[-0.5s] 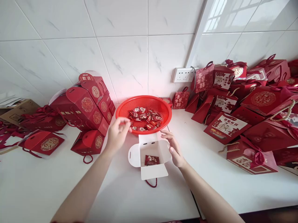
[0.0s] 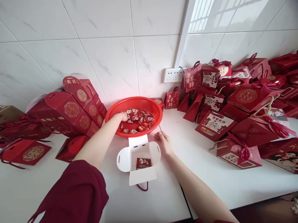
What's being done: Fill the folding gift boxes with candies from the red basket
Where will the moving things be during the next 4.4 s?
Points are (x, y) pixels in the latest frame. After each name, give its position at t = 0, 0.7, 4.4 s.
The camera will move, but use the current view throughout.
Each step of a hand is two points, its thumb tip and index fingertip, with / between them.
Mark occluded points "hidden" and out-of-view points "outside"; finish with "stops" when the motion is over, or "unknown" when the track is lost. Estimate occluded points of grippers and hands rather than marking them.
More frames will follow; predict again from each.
small wrapped candy: hidden (128, 112) (143, 167)
right hand: (160, 132)/(156, 137) (154, 134)/(153, 140) (135, 122)/(134, 124)

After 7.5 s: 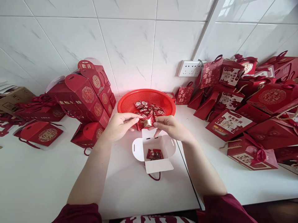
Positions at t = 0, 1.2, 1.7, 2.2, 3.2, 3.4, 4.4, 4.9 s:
red folding gift box with cord handle: (155, 152) (157, 153) (158, 160) (154, 152) (152, 154) (152, 154) (147, 154) (68, 128)
red and gold candy packet: (146, 122) (155, 149) (155, 149) hidden hidden hidden hidden hidden
left hand: (140, 119)/(144, 117) (150, 177)/(150, 162) (152, 174)/(155, 164) (142, 149)/(139, 138) (147, 153)/(147, 140) (146, 154)/(149, 144) (150, 166)/(153, 150) (65, 126)/(53, 115)
right hand: (152, 124)/(154, 129) (182, 136)/(168, 127) (179, 147)/(168, 136) (176, 168)/(161, 147) (166, 168)/(158, 155) (161, 160)/(160, 158) (161, 151)/(155, 140) (160, 153)/(156, 141)

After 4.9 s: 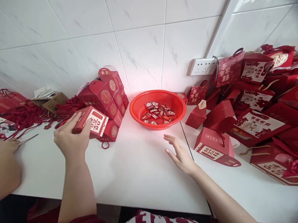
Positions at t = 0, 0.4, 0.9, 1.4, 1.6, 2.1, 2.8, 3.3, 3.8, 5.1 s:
red folding gift box with cord handle: (90, 123) (94, 123) (97, 122) (97, 123) (98, 123) (95, 122) stops
red folding gift box with cord handle: (215, 147) (215, 147) (215, 147) (215, 147) (215, 147) (215, 147) (153, 160) (153, 143) (152, 143) (152, 146)
right hand: (167, 150)/(163, 138) (166, 151)/(162, 140) (165, 151)/(161, 141) (165, 152)/(160, 143) (165, 150)/(161, 145) (221, 149)/(249, 144) (178, 156)/(171, 160) (174, 144)/(170, 148) (173, 147)/(170, 147) (165, 148)/(167, 151)

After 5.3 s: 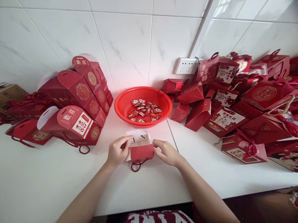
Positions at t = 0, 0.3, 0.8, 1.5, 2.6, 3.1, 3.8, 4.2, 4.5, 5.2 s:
red folding gift box with cord handle: (141, 148) (141, 152) (140, 154) (140, 155) (141, 157) (140, 156) (140, 148) stops
left hand: (129, 142)/(134, 136) (127, 146)/(136, 138) (132, 143)/(137, 138) (132, 144)/(139, 142) (132, 145)/(140, 141) (133, 144)/(140, 140) (130, 138)/(134, 135) (128, 135)/(131, 133) stops
right hand: (153, 148)/(156, 152) (153, 153)/(157, 154) (152, 152)/(157, 154) (157, 141)/(156, 143) (140, 128)/(142, 128) (139, 121)/(134, 122) (147, 159)/(145, 164) (142, 158)/(139, 155) (170, 146)/(170, 134) (158, 158)/(153, 152)

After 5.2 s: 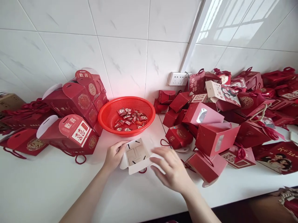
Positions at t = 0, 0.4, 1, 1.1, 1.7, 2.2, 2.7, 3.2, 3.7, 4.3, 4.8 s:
red wrapped candy packet: hidden hidden hidden hidden hidden hidden (128, 113) (136, 157) stops
plain red gift box with rope handles: (206, 167) (206, 167) (206, 167) (206, 167) (206, 167) (206, 167) (206, 167) (206, 167) (206, 167) (206, 167) (172, 133)
left hand: (126, 144)/(130, 143) (126, 144)/(129, 144) (120, 138)/(123, 136) (115, 128)/(118, 126) (127, 111)/(125, 110) (125, 116)/(123, 115) (130, 114)/(133, 115) (129, 120)/(132, 118) (141, 128)/(146, 121) (141, 127)/(142, 125) (141, 128)/(142, 124)
right hand: (156, 163)/(152, 157) (140, 169)/(134, 164) (145, 162)/(140, 158) (151, 155)/(145, 152) (158, 149)/(154, 146) (157, 149)/(152, 148) (157, 152)/(153, 149) (155, 153)/(150, 151) (158, 147)/(156, 142) (196, 155)/(208, 149) (173, 145)/(175, 143)

